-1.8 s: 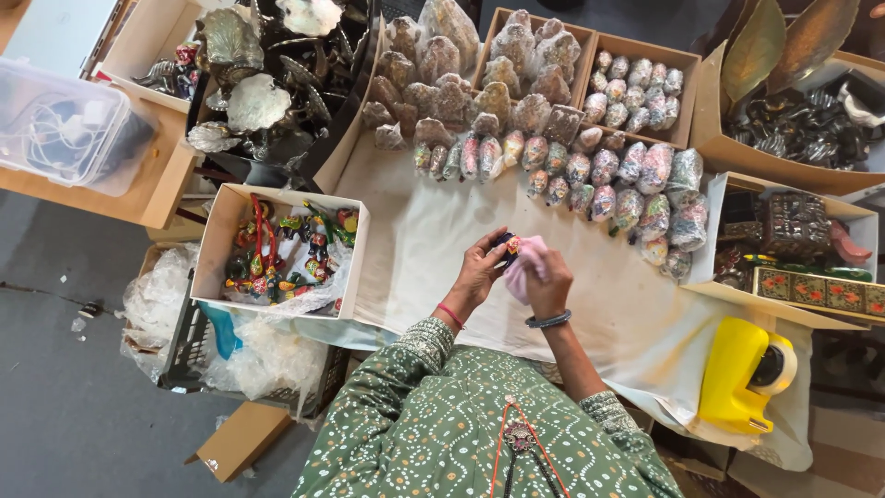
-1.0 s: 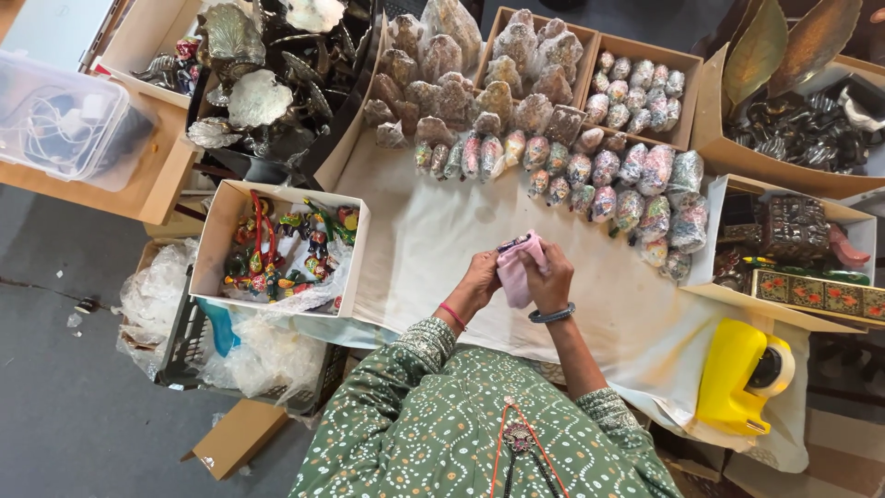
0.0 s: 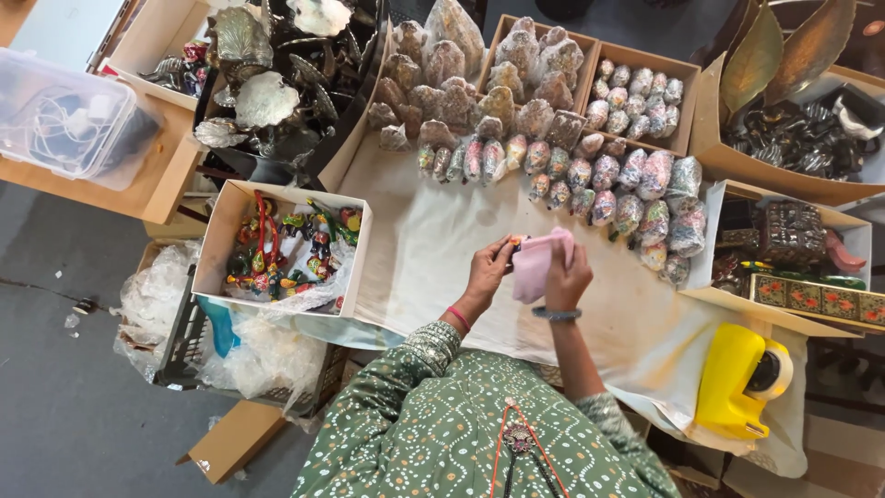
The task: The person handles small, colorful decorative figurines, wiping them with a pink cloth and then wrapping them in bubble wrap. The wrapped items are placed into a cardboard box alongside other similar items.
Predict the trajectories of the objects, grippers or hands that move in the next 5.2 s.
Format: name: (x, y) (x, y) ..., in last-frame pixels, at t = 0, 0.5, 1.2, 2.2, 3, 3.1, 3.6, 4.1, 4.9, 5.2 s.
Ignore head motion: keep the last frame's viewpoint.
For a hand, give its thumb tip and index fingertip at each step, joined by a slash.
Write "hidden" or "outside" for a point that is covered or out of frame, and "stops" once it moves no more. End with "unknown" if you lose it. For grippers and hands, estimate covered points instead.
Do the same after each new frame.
small dark painted elephant figurine: (513, 248) (546, 247) (540, 224) hidden (523, 268) (521, 266) hidden hidden (512, 264) (504, 281)
pink cloth: (538, 264) (520, 286) (572, 363) (521, 262) (557, 315) (552, 291) (526, 266) (523, 280) (547, 316) (517, 271)
left hand: (512, 244)/(516, 234) (516, 250)/(528, 251) (541, 248)/(526, 218) (514, 280)/(510, 281) (514, 272)/(515, 262) (514, 271)/(513, 263) (513, 271)/(515, 269) (508, 269)/(512, 261) (518, 266)/(509, 257) (518, 280)/(515, 260)
right hand: (554, 240)/(556, 241) (520, 269)/(524, 260) (578, 334)/(585, 334) (519, 260)/(522, 248) (560, 307)/(557, 291) (565, 282)/(566, 262) (520, 244)/(526, 244) (521, 280)/(528, 253) (553, 322)/(557, 304) (525, 277)/(531, 263)

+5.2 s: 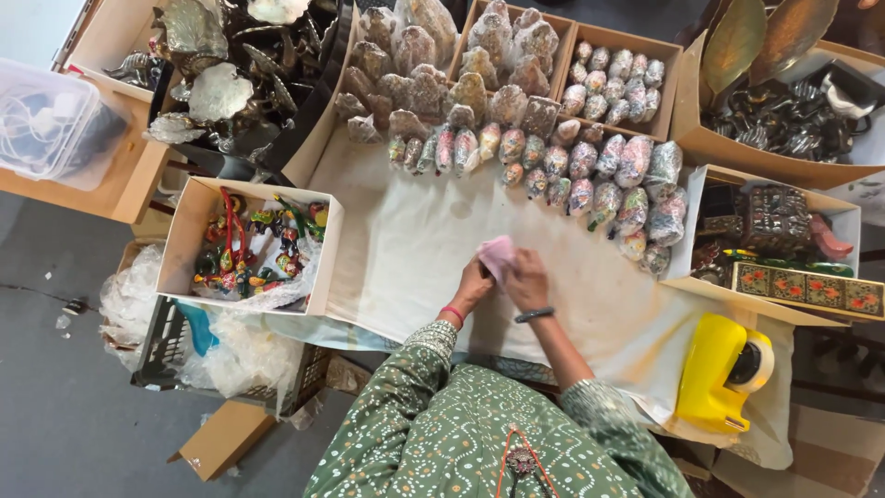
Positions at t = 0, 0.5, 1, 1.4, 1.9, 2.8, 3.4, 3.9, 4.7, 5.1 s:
small dark painted elephant figurine: (485, 270) (488, 264) (492, 259) (493, 257) (488, 251) (507, 258) (500, 270) (492, 284) hidden hidden
pink cloth: (498, 259) (495, 250) (512, 274) (511, 256) (533, 285) (519, 278) (515, 273) (509, 277) stops
left hand: (500, 268)/(496, 247) (497, 264)/(491, 250) (502, 266)/(490, 255) (501, 265)/(492, 252) (481, 248)/(490, 243) (507, 260)/(511, 241) (497, 240)/(508, 255) (503, 257)/(515, 267) (498, 240)/(519, 255) (506, 240)/(515, 262)
right hand: (506, 265)/(512, 250) (504, 255)/(496, 239) (523, 271)/(515, 254) (507, 256)/(509, 253) (544, 279)/(538, 264) (527, 258)/(520, 259) (519, 265)/(517, 264) (496, 279)/(499, 256) (495, 276)/(500, 247) (508, 266)/(518, 254)

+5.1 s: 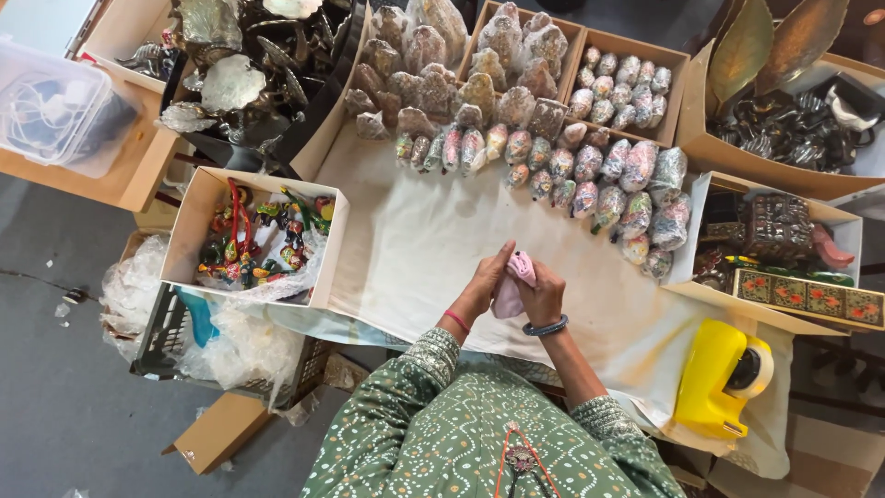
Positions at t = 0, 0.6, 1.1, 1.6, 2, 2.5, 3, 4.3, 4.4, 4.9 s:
small dark painted elephant figurine: hidden (511, 277) (502, 267) (510, 260) (504, 253) (509, 260) (491, 264) (476, 237) (479, 248) (479, 248)
pink cloth: (513, 285) (524, 281) (518, 280) (546, 269) (515, 294) (523, 269) (518, 292) (569, 297) (569, 297) (571, 304)
left hand: (510, 243)/(519, 265) (508, 248)/(515, 274) (489, 247)/(513, 258) (503, 243)/(513, 242) (486, 240)/(499, 242) (498, 246)/(510, 249) (504, 250)/(496, 255) (454, 228)/(462, 234) (442, 240)/(452, 243) (427, 311)/(431, 313)
right hand: (512, 269)/(522, 257) (528, 264)/(521, 258) (509, 277)/(526, 255) (552, 268)/(561, 248) (515, 301)/(511, 279) (521, 258)/(528, 248) (512, 293)/(514, 276) (569, 289)/(579, 278) (569, 290)/(578, 278) (567, 294)/(594, 280)

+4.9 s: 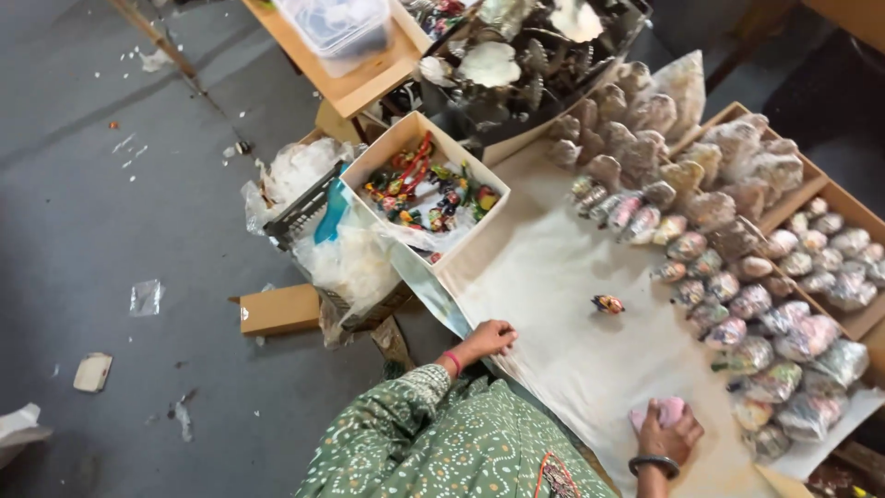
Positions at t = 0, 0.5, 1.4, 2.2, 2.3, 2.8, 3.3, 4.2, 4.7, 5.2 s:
pink cloth: (660, 414) (680, 432) stops
large bubble wrap sheet: (433, 242) (454, 245) (541, 279) (568, 252) (563, 255) (550, 302) (550, 318) (537, 308) (537, 290) (532, 285)
left hand: (516, 334)/(517, 338) (447, 260)/(447, 249) (523, 233)/(523, 246) (522, 243)/(531, 247) (516, 250)/(521, 254) (537, 281)/(548, 272) (529, 327)/(545, 282) (525, 331)/(539, 271) (524, 329)/(540, 269) (538, 263)/(536, 232)
right hand: (656, 403)/(690, 408) (549, 295)/(571, 277) (589, 294)/(589, 292) (589, 302)/(590, 298) (590, 302)/(584, 307) (564, 332)/(562, 340) (596, 371)/(602, 368) (560, 341)/(571, 333) (551, 279)/(567, 261) (548, 287)/(555, 286)

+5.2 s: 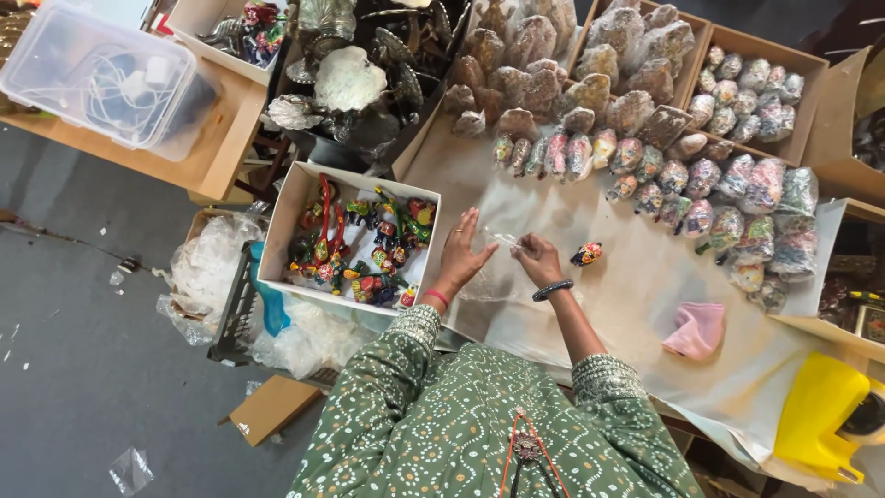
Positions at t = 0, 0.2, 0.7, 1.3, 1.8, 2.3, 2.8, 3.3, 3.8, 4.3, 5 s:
large bubble wrap sheet: (498, 259) (506, 261) (512, 275) (538, 314) (581, 337) (472, 275) (407, 263) (396, 250) stops
small bubble wrap piece: hidden hidden hidden hidden (494, 279) (319, 317) (350, 310) (475, 258) (552, 246) (576, 250) (601, 249)
left hand: (493, 240)/(475, 209) (501, 241)/(495, 243) (514, 239)/(500, 252) (499, 233)/(488, 244) (493, 225)/(486, 240) (305, 242)/(312, 253) (330, 241)/(333, 248) (455, 201)/(445, 205) (542, 243)/(544, 245) (580, 241)/(581, 241) (587, 241)/(576, 261)
right hand: (512, 249)/(518, 244) (510, 254)/(512, 242) (502, 265)/(508, 269) (602, 317)/(595, 325) (595, 341)/(622, 323) (491, 269)/(484, 264) (385, 297)/(414, 286) (465, 269)/(473, 241) (567, 264)/(573, 252) (590, 245)/(580, 246) (623, 240)/(616, 252)

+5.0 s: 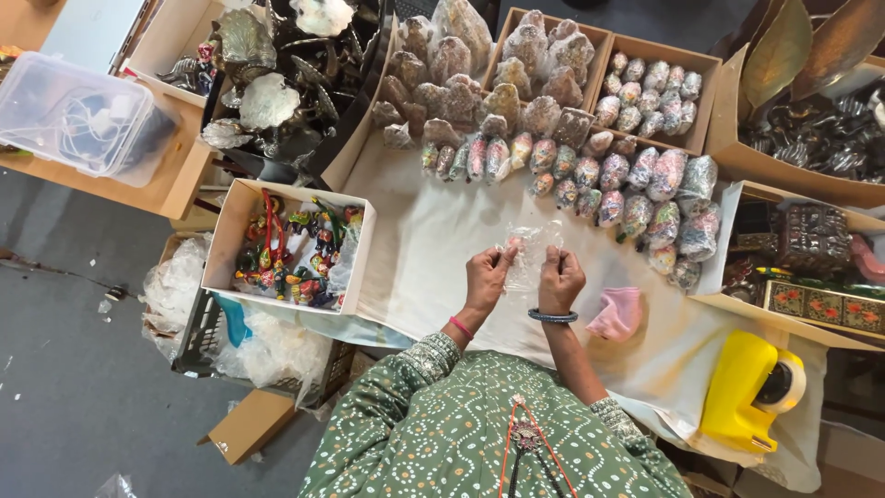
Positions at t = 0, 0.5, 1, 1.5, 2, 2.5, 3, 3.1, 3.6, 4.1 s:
small bubble wrap piece: (531, 256) (511, 291) (520, 239) (520, 246) (519, 255) (516, 251) (528, 244) (527, 243) (512, 255) (503, 257)
left hand: (514, 249)/(508, 269) (501, 279)/(497, 291) (475, 243)/(473, 237) (515, 264)/(517, 246) (509, 255)/(503, 239) (488, 249)/(488, 241) (518, 270)/(514, 242) (513, 269)/(512, 242) (497, 271)/(503, 247) (483, 275)/(491, 254)
right hand: (552, 246)/(547, 258) (521, 282)/(521, 292) (538, 250)/(530, 240) (532, 277)/(515, 250) (534, 264)/(525, 250) (528, 259)/(525, 258) (547, 266)/(550, 261) (558, 260)/(563, 249) (525, 264)/(512, 243) (518, 265)/(510, 245)

